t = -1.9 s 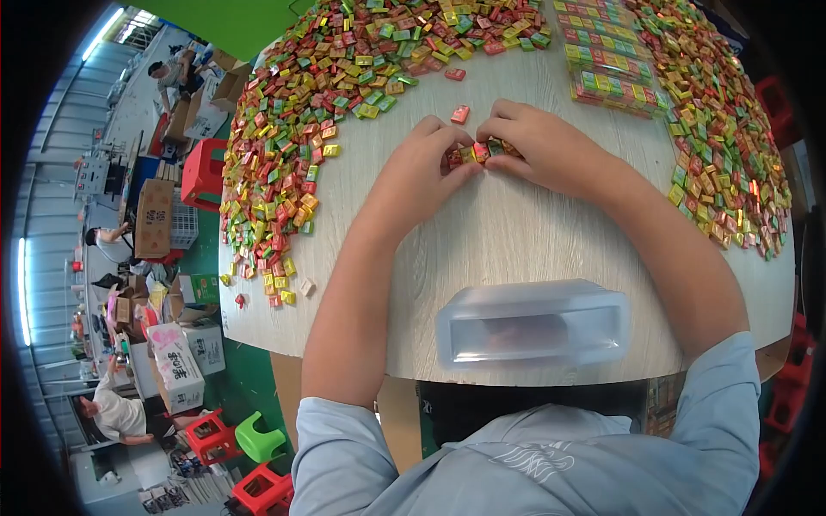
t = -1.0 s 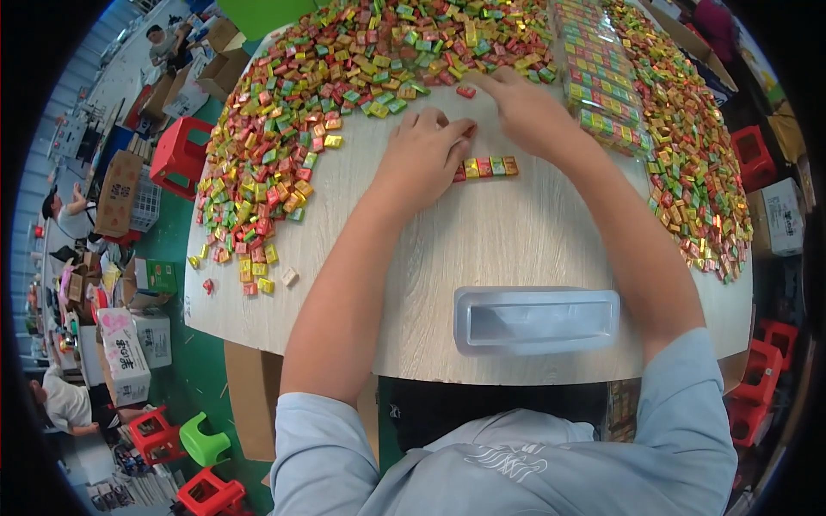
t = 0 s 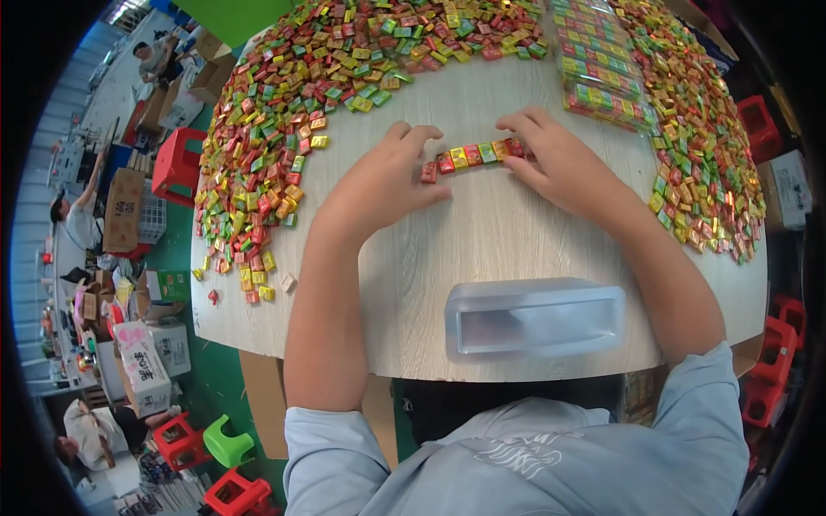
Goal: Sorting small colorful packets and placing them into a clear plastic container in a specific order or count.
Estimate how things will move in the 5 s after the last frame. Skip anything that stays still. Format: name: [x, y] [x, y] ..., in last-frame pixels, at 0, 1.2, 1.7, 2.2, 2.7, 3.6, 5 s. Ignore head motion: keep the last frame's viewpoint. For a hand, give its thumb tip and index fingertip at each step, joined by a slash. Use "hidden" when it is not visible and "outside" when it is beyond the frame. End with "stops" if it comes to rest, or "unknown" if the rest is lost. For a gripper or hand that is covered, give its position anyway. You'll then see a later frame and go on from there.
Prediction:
row of colorful packets: [474, 156] [473, 144] [519, 296] [519, 290] [525, 287] [560, 244] [596, 101]
red packet: [430, 172] [440, 154] [482, 323] [462, 305] [463, 303] [513, 257] [573, 93]
red packet: [515, 147] hidden hidden hidden [594, 302] hidden hidden
clear plastic tray: [538, 324] [538, 324] [538, 324] [538, 324] [532, 309] [563, 256] [596, 106]
left hand: [443, 184]/[440, 139] [468, 164]/[460, 133] [505, 326]/[509, 286] [486, 337]/[471, 293] [477, 322]/[470, 288] [477, 322]/[440, 248] [418, 152]/[416, 112]
right hand: [513, 154]/[503, 128] [493, 161]/[487, 136] [554, 329]/[553, 291] [570, 335]/[569, 308] [561, 328]/[564, 271] [619, 281]/[617, 254] [626, 124]/[624, 101]

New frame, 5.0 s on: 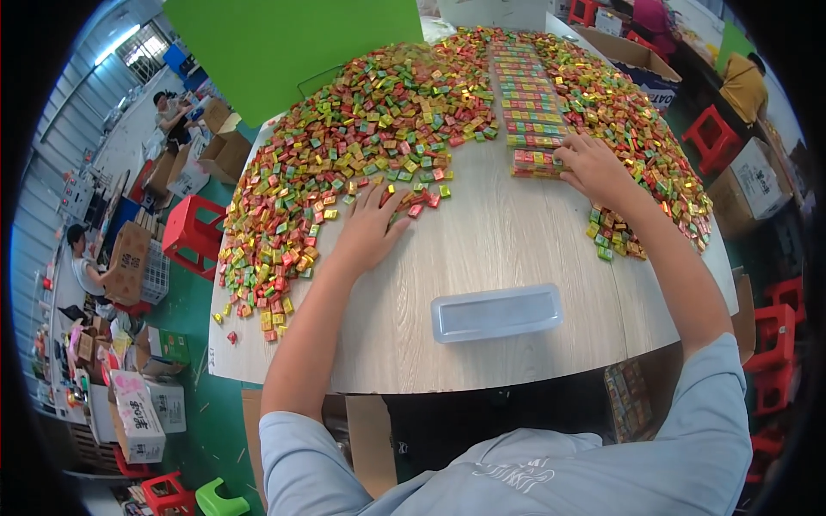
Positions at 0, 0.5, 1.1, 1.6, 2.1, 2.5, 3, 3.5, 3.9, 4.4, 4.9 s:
left hand: [406, 221]/[403, 190] [414, 258]/[417, 218] [407, 268]/[409, 245] [413, 263]/[415, 242] [404, 251]/[408, 239] [416, 263]/[418, 248] [415, 263]/[416, 248] [416, 262]/[423, 247] [416, 268]/[428, 255] [437, 274]/[435, 261] [439, 277]/[427, 266]
right hand: [564, 175]/[560, 156] [463, 205]/[452, 188] [487, 237]/[480, 225] [513, 267]/[489, 254] [447, 259]/[438, 237] [442, 256]/[435, 239] [465, 249]/[447, 223] [458, 251]/[448, 240] [475, 245]/[463, 241] [469, 273]/[446, 252] [463, 282]/[450, 258]

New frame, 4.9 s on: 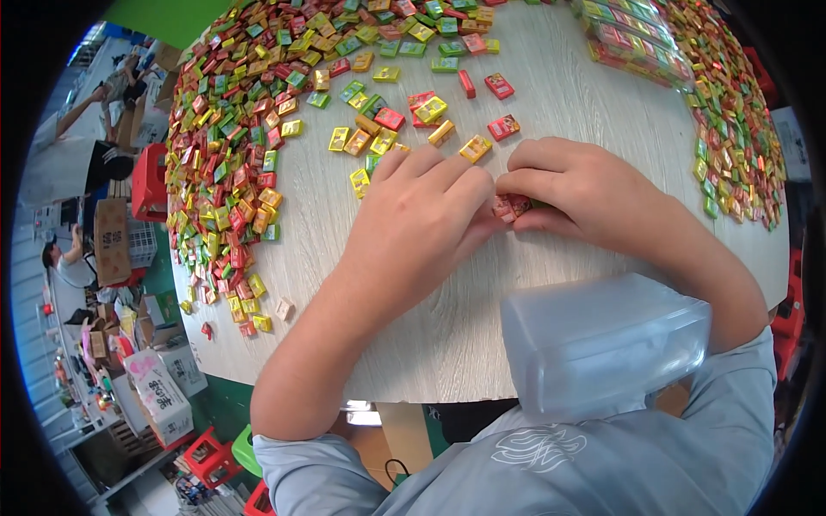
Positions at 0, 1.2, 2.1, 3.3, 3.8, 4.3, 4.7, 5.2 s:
row of colorful packets: [512, 206] [493, 230] [488, 233] [466, 262] [422, 285] [421, 284] [439, 272] [476, 236]
left hand: [485, 221]/[468, 210] [473, 314]/[478, 243] [438, 282]/[428, 267] [439, 310]/[424, 265] [415, 319]/[389, 284] [422, 310]/[391, 272] [431, 295]/[409, 264] [449, 248]/[434, 210]
right hand: [522, 228]/[503, 191] [507, 248]/[488, 205] [562, 202]/[546, 199] [538, 262]/[496, 244] [495, 228]/[444, 219] [521, 213]/[495, 204] [505, 251]/[463, 226] [545, 205]/[510, 172]

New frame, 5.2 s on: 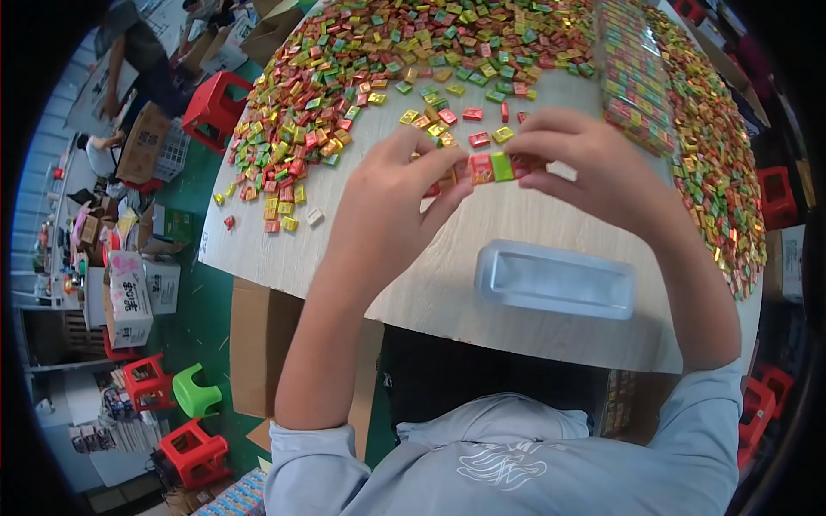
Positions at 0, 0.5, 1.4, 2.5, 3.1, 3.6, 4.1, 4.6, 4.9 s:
row of colorful packets: [483, 169] [562, 272] [551, 259] [599, 282] [625, 147] stops
clear plastic tray: [561, 283] [561, 283] [548, 273] [599, 284] [625, 148] stops
left hand: [462, 192]/[461, 164] [515, 296]/[538, 253] [524, 289]/[522, 258] [516, 305]/[522, 255] [432, 187]/[419, 155] [436, 185]/[426, 172] [405, 181]/[398, 162] [438, 205]/[431, 189] [428, 208]/[421, 193]
right hand: [530, 186]/[513, 156] [599, 305]/[605, 262] [600, 290]/[607, 267] [652, 311]/[644, 288] [654, 180]/[652, 164] [484, 151]/[485, 138] [474, 149]/[458, 142] [465, 191]/[451, 181] [460, 195]/[451, 182]

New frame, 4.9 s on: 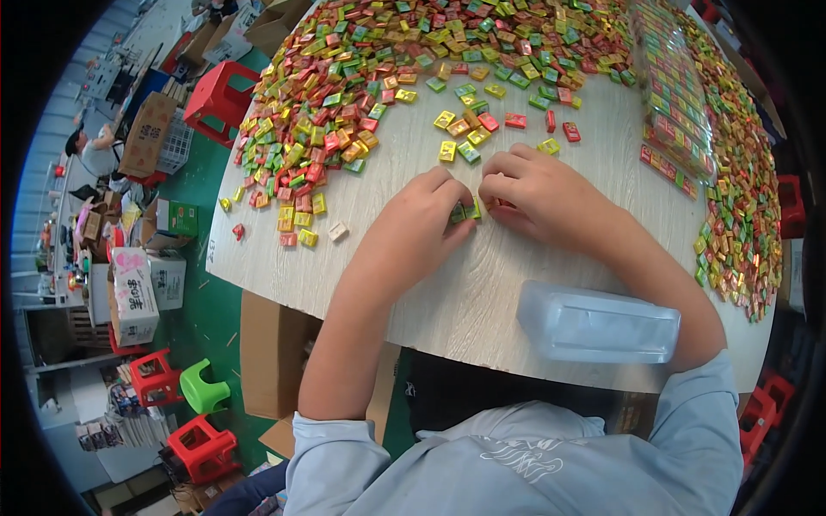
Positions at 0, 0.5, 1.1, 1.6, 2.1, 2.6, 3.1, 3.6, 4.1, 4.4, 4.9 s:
row of colorful packets: [467, 210] [407, 231] [419, 207] [457, 221] [472, 226] [483, 230] [473, 238] [479, 232] [484, 229] [483, 230] [490, 227]
yellow packet: [547, 147] [547, 147] [547, 147] [547, 147] [547, 147] [547, 147] [547, 147] [548, 163] [523, 223] stops
red packet: [570, 132] [570, 132] [570, 132] [570, 132] [570, 132] [570, 132] [570, 132] [570, 132] [570, 132] [573, 133] [537, 222]
left hand: [465, 225]/[458, 209] [411, 241]/[406, 222] [419, 220]/[418, 185] [447, 238]/[447, 216] [455, 260]/[448, 206] [467, 258]/[462, 215] [463, 259]/[454, 224] [465, 255]/[456, 221] stops
right hand: [499, 212]/[490, 198] [467, 185]/[441, 163] [473, 212]/[431, 208] [484, 223]/[461, 206] [496, 223]/[487, 200] [513, 241]/[485, 199] [499, 253]/[483, 218] [550, 171]/[548, 159] [534, 230]/[521, 216] [579, 142]/[573, 127] [548, 224]/[538, 198]

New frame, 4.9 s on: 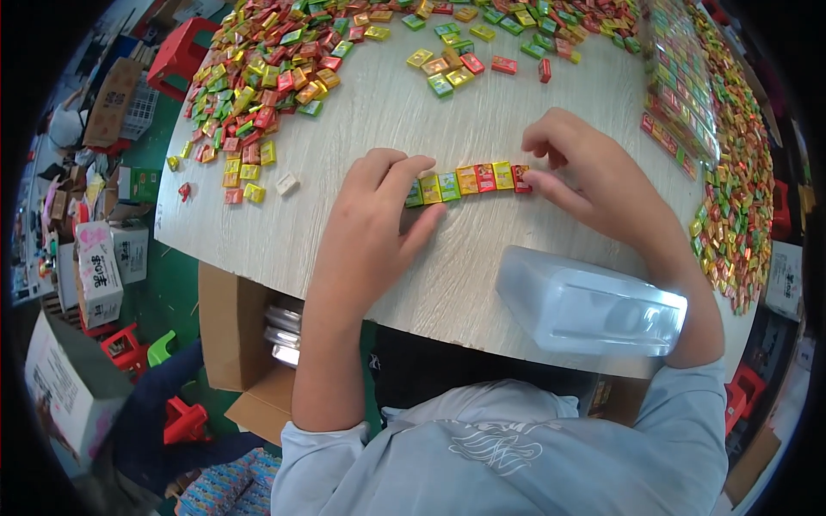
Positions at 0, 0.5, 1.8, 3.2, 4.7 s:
row of colorful packets: [466, 181] [473, 176] [612, 267] [594, 276] [671, 141]
clear plastic tray: [612, 319] [612, 319] [615, 287] [597, 286] [671, 144]
left hand: [433, 210]/[424, 166] [451, 197]/[453, 162] [559, 311]/[586, 267] [529, 313]/[558, 274] [427, 115]/[440, 81]
right hand: [534, 182]/[524, 152] [514, 188]/[495, 161] [641, 315]/[652, 286] [648, 324]/[664, 304] [561, 100]/[563, 89]

